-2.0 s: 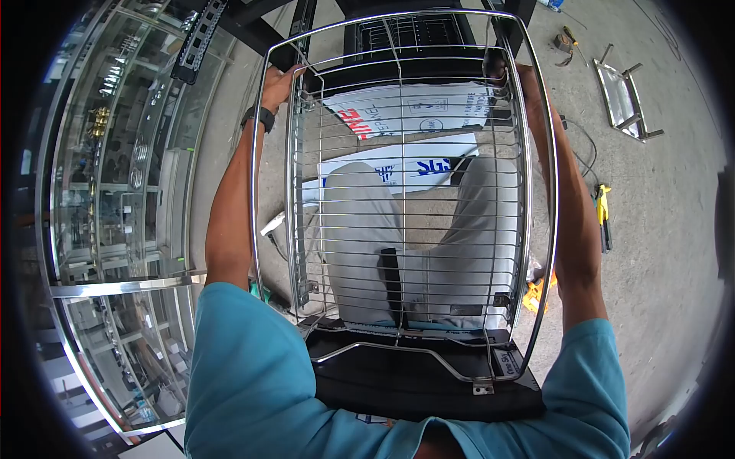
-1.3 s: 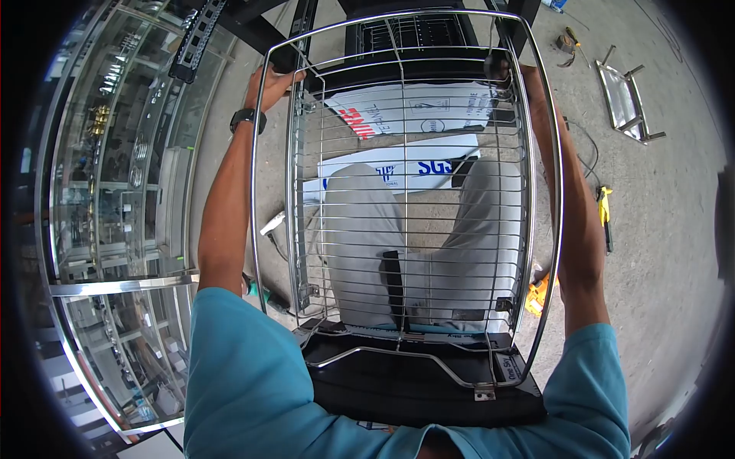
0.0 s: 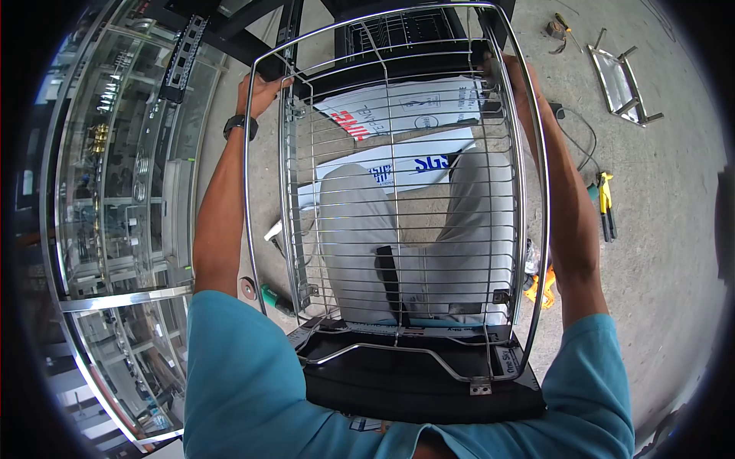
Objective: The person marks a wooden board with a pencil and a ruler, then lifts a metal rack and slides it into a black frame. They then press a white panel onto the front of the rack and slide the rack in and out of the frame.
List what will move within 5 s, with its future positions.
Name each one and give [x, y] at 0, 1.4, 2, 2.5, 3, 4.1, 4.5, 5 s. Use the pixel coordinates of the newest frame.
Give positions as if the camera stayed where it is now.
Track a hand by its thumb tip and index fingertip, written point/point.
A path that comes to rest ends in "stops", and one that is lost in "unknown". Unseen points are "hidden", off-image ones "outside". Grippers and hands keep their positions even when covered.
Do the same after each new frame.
wire rack drawer with white front panel: [397, 211] [404, 185] [400, 179] [402, 181] [410, 167] [396, 182] stops
left hand: [290, 78]/[274, 86] [293, 63]/[274, 77] [283, 62]/[273, 67] [287, 62]/[272, 71] [284, 66]/[267, 77] [285, 62]/[266, 85] [284, 63]/[265, 79] [287, 62]/[278, 75]
right hand: [496, 47]/[480, 56] [499, 44]/[486, 51] [492, 41]/[478, 45] [500, 43]/[487, 43] [517, 39]/[478, 30] [531, 56]/[493, 66] [547, 177]/[520, 170] [513, 201]/[508, 187]

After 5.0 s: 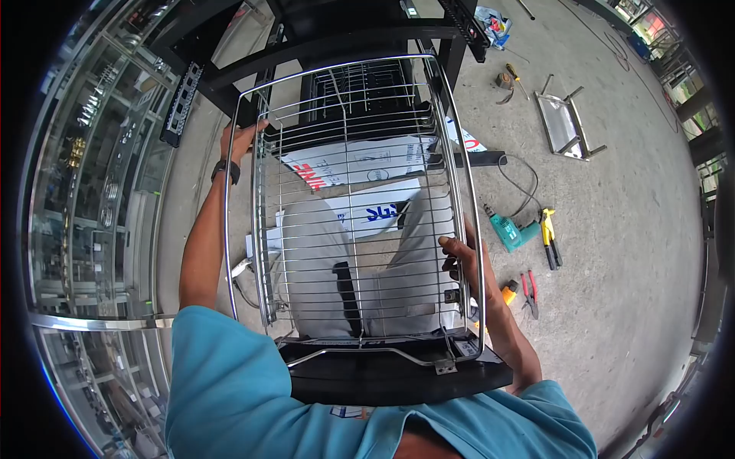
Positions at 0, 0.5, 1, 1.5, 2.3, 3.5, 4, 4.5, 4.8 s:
wire rack drawer with white front panel: [354, 229] [352, 224] [351, 221] [349, 218] [351, 224] [346, 185] [335, 156] [338, 123] [338, 100]
left hand: [266, 118]/[256, 128] [264, 121]/[254, 129] [256, 129]/[265, 135] [251, 123]/[263, 130] [248, 213]/[275, 225] [249, 155]/[275, 166] [199, 197]/[221, 174] [249, 194]/[230, 181] [246, 165]/[227, 145]
right hand: [447, 241]/[445, 231] [449, 241]/[445, 232] [447, 242]/[447, 237] [450, 231]/[453, 233] [448, 223]/[449, 225] [433, 150]/[432, 160] [512, 158]/[508, 145] [435, 170]/[464, 151] [443, 141]/[488, 112]

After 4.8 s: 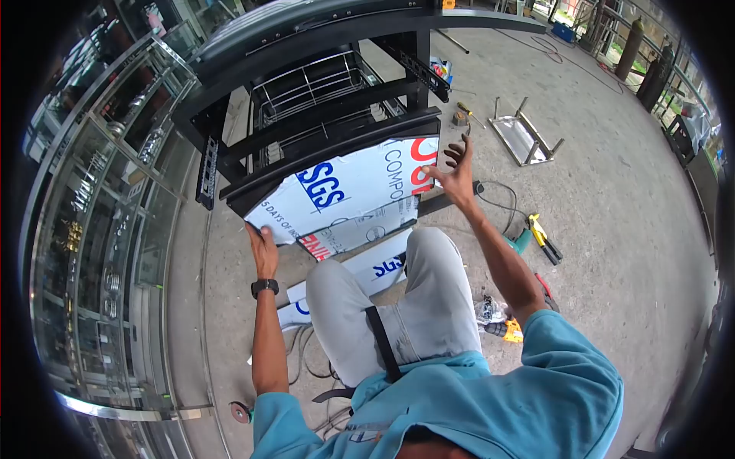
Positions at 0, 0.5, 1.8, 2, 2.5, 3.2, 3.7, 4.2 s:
left hand: [266, 226]/[241, 214] [245, 204]/[245, 196] [270, 209]/[246, 189] [273, 209]/[247, 188] [278, 212]/[250, 187] [261, 170]/[224, 164] [236, 164]/[238, 157] [234, 166]/[237, 158]
right hand: [426, 172]/[453, 140] [416, 169]/[415, 131] [415, 149]/[429, 108] [411, 129]/[415, 103] [411, 119]/[410, 112] [411, 119]/[421, 116] [419, 110]/[421, 116] [414, 163]/[403, 172]

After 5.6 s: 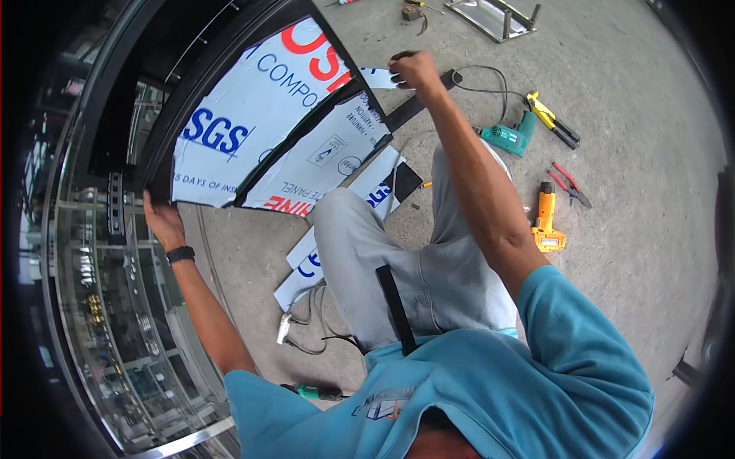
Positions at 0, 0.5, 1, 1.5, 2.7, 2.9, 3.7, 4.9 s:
wire rack drawer with white front panel: [241, 112] [254, 99] [249, 101] [248, 101] [228, 102] [227, 105] [217, 129] [245, 96]
left hand: [145, 192]/[154, 178] [144, 193]/[153, 176] [145, 192]/[154, 176] [165, 189]/[167, 179] [207, 194]/[176, 177] [207, 194]/[174, 179] [208, 195]/[171, 181] [248, 173]/[202, 160]
right hand: [390, 68]/[390, 69] [330, 189]/[324, 183] [322, 179]/[314, 175] [344, 148]/[340, 148] [324, 78]/[343, 31] [323, 37]/[337, 18] [266, 14]/[266, 16] [382, 109]/[380, 106]

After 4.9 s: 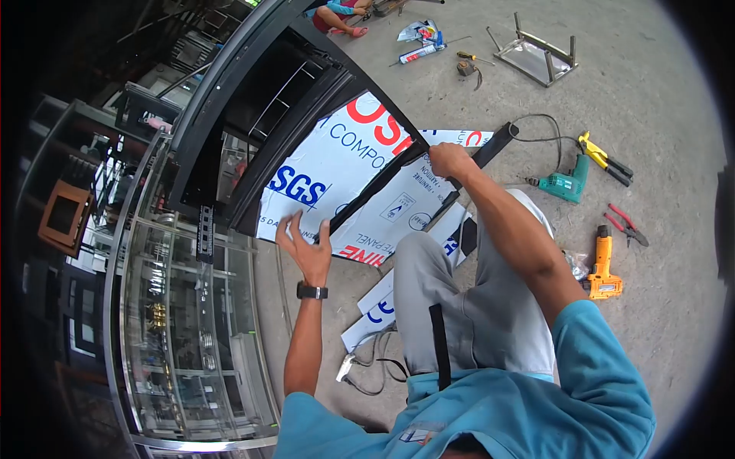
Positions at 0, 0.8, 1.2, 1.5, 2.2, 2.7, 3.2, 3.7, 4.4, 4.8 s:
wire rack drawer with white front panel: [322, 158] [334, 157] [336, 155] [334, 154] [294, 199] [310, 190] [302, 189] [305, 189] [300, 184] [300, 186]
left hand: [325, 222]/[286, 208] [330, 133]/[298, 95] [334, 134]/[297, 97] [321, 133]/[290, 98] [299, 212]/[290, 232] [343, 209]/[334, 224] [339, 210]/[337, 225] [340, 205]/[354, 213] [325, 212]/[354, 203] [310, 229]/[344, 211]
right hand: [440, 169]/[439, 166] [373, 206]/[368, 200] [365, 211]/[361, 204] [384, 195]/[381, 191] [287, 135]/[269, 137] [290, 138]/[275, 137] [283, 143]/[275, 145] [285, 143]/[281, 141] [286, 141]/[288, 135] [304, 141]/[285, 132]

